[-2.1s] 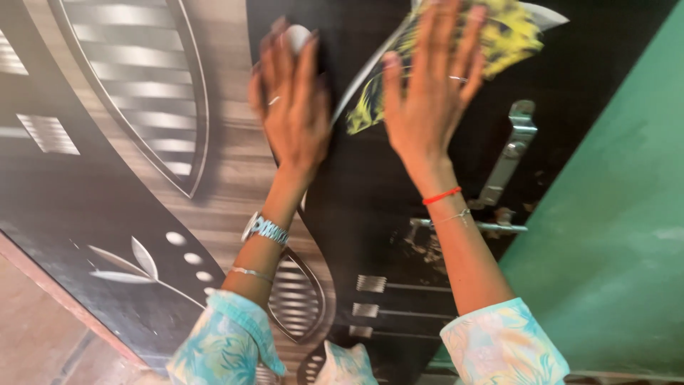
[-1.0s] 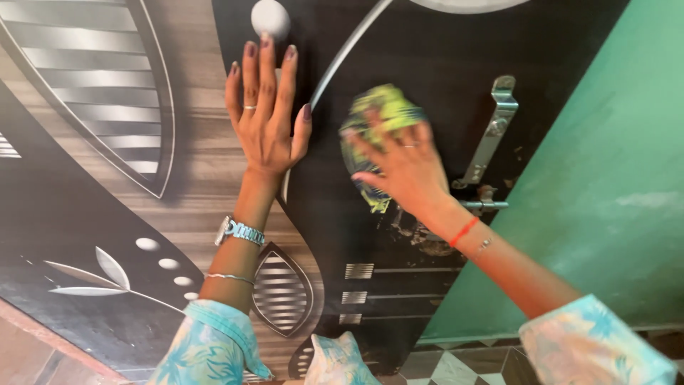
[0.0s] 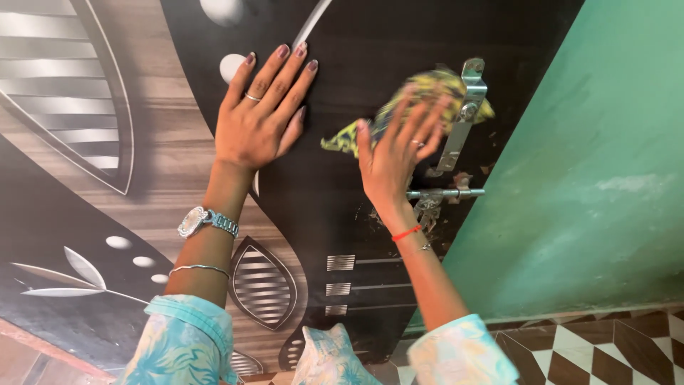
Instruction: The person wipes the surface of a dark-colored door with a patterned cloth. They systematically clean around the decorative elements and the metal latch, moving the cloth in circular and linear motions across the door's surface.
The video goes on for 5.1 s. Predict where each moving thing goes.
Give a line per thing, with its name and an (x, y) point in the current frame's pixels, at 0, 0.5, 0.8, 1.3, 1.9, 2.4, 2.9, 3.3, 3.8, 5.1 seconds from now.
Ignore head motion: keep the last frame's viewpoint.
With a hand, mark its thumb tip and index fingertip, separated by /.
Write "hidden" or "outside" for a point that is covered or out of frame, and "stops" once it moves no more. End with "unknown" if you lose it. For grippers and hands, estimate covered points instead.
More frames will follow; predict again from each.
yellow and dark patterned cloth: (417, 109) (467, 102) (446, 156) (445, 162) (450, 176) (405, 145) (367, 115) (354, 46) (348, 115) (401, 144)
left hand: (300, 103)/(311, 62) (294, 101)/(311, 60) (295, 103)/(313, 61) (292, 100)/(312, 61) (294, 103)/(316, 61) (291, 104)/(311, 61) (291, 107)/(310, 64) (300, 108)/(303, 60) (302, 111)/(292, 58) (412, 189)/(436, 156)
right hand: (359, 123)/(411, 87) (461, 109)/(498, 91) (446, 150)/(455, 140) (436, 157)/(451, 146) (444, 170)/(467, 165) (403, 148)/(418, 141) (342, 141)/(374, 94) (330, 78)/(365, 16) (373, 107)/(362, 89) (439, 60)/(432, 60)

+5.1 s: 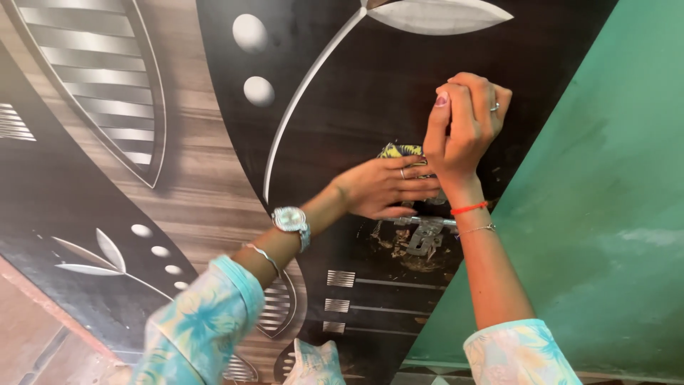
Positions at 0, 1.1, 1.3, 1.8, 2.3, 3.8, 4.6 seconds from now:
yellow and dark patterned cloth: (408, 169) (317, 35) (344, 160) (259, 63) (308, 58) (417, 134) (386, 132)
left hand: (414, 215)/(442, 185) (354, 98)/(353, 31) (339, 217)/(375, 185) (293, 130)/(294, 69) (317, 121)/(344, 74) (422, 182)/(442, 149) (388, 186)/(421, 150)
right hand: (442, 95)/(437, 94) (419, 102)/(420, 83) (419, 101)/(420, 86) (423, 105)/(420, 90) (428, 102)/(433, 80) (433, 106)/(457, 76) (443, 100)/(458, 74)

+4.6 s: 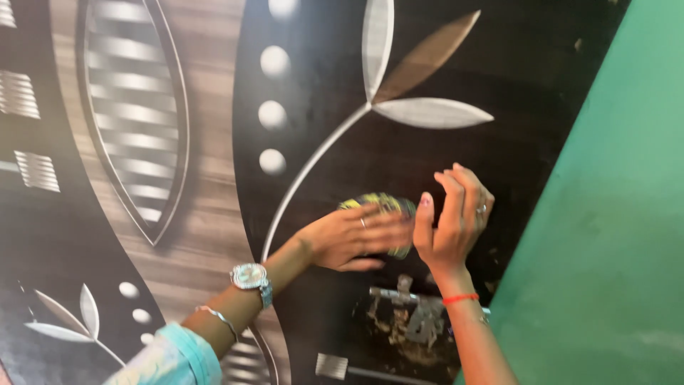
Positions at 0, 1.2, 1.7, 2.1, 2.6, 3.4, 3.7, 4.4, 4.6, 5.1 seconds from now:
yellow and dark patterned cloth: (381, 217) (378, 184) (373, 183) (364, 209) (323, 135) (371, 243) (438, 198) (470, 196) (469, 196) (433, 278)
left hand: (381, 266)/(410, 235) (393, 233)/(401, 197) (367, 201)/(354, 162) (324, 183)/(300, 148) (330, 198)/(298, 167) (323, 203)/(297, 170) (334, 197)/(308, 163) stops
right hand: (426, 195)/(437, 176) (389, 217)/(388, 202) (376, 183)/(380, 146) (343, 226)/(338, 189) (319, 160)/(311, 109) (366, 271)/(347, 230) (410, 215)/(446, 166) (463, 195)/(494, 220) (465, 194)/(498, 214) (434, 274)/(456, 297)

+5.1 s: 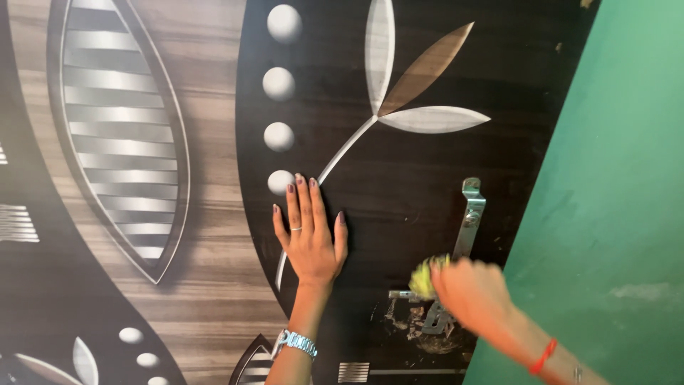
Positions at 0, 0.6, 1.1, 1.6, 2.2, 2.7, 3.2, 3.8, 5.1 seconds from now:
yellow and dark patterned cloth: (430, 278) (390, 273) hidden hidden (445, 229) (352, 224) (366, 172) (306, 208) (262, 151)
right hand: (431, 274)/(453, 292) (395, 281)/(402, 279) (345, 288)/(353, 293) (347, 295)/(351, 286) (467, 269)/(458, 253) (353, 268)/(345, 235) (359, 217)/(365, 192) (333, 245)/(304, 217) (430, 196)/(429, 174)

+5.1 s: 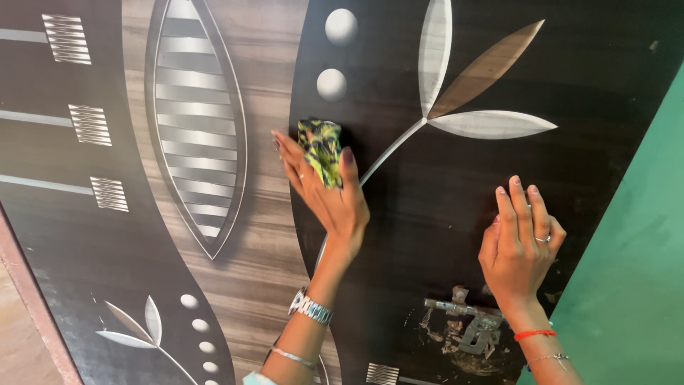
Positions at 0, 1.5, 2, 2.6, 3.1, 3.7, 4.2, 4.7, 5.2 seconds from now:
yellow and dark patterned cloth: (322, 151) (280, 148) (320, 225) (285, 202) (328, 230) (275, 207) (263, 168) (253, 142) (299, 184)
left hand: (352, 151)/(294, 127) (287, 161)/(289, 125) (333, 251)/(338, 215) (304, 225)/(304, 201) (325, 257)/(348, 235) (299, 231)/(299, 199) (289, 187)/(273, 152) (287, 166)/(266, 130) (322, 208)/(315, 172)
right hand: (499, 216)/(500, 191) (481, 218)/(473, 199) (483, 226)/(472, 204) (483, 230)/(471, 207) (460, 237)/(458, 206) (344, 220)/(350, 187) stops

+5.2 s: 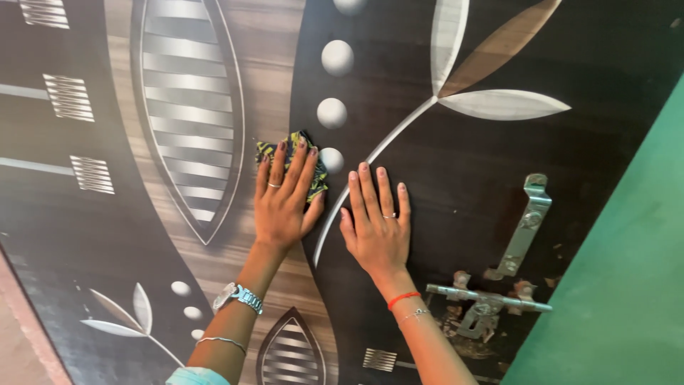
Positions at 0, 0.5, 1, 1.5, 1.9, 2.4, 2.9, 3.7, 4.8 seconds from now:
yellow and dark patterned cloth: (293, 166) (294, 162) (297, 163) (296, 169) (291, 173) (292, 174) (197, 146) (223, 158) (266, 121)
left hand: (319, 192)/(311, 152) (321, 188)/(314, 147) (323, 189)/(317, 149) (322, 193)/(315, 154) (318, 198)/(311, 160) (319, 198)/(313, 159) (237, 182)/(223, 137) (263, 175)/(229, 132) (298, 191)/(265, 164)
right hand: (345, 208)/(353, 173) (347, 226)/(359, 191) stops

